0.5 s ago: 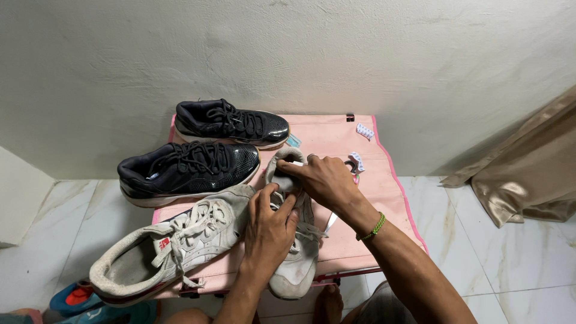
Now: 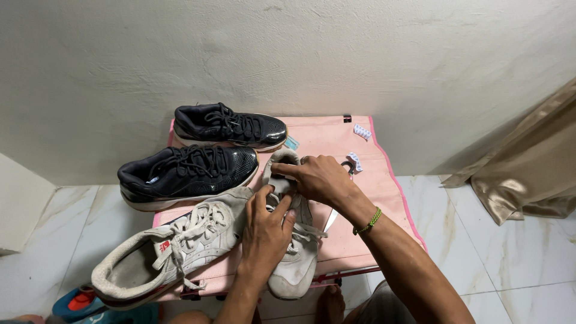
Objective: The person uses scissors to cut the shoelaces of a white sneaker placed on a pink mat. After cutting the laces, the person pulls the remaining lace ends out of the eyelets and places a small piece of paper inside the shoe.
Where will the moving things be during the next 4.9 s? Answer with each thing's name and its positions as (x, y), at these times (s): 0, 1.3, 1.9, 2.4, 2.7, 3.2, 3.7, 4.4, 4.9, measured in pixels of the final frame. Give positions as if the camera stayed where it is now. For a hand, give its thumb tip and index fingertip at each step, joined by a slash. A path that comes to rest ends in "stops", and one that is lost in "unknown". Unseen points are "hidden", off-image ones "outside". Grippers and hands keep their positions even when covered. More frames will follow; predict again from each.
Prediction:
black-handled scissors: (334, 214) (334, 214) (334, 214) (334, 214) (334, 214) (335, 195) (332, 188) (346, 172) (347, 178)
small white printed paper packet: (355, 162) (355, 162) (321, 167) (289, 172) (286, 174) (281, 177) stops
left hand: (292, 213)/(289, 198) (297, 212)/(293, 192) (296, 213)/(291, 192) (292, 216)/(288, 195) (291, 218)/(285, 193) (296, 216)/(289, 192) (295, 216)/(288, 193) (292, 215)/(284, 192) (273, 205)/(278, 191)
right hand: (286, 184)/(274, 165) (315, 138)/(318, 133) (355, 150)/(348, 147) (294, 162)/(288, 156) (292, 173)/(281, 168) (328, 202)/(329, 187) (335, 189)/(339, 180) (352, 167)/(349, 164) (284, 224)/(312, 172)

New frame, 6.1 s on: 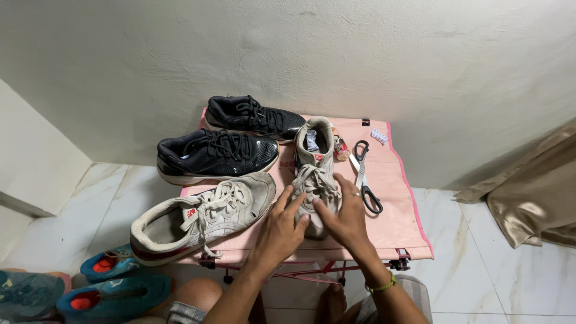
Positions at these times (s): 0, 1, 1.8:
white sneaker with grey toe: (315, 178) (324, 164) (320, 166)
left hand: (307, 218)/(306, 196) (276, 210)/(275, 196) (310, 217)/(306, 198)
right hand: (315, 200)/(335, 172) (311, 208)/(328, 202) (305, 220)/(301, 209)

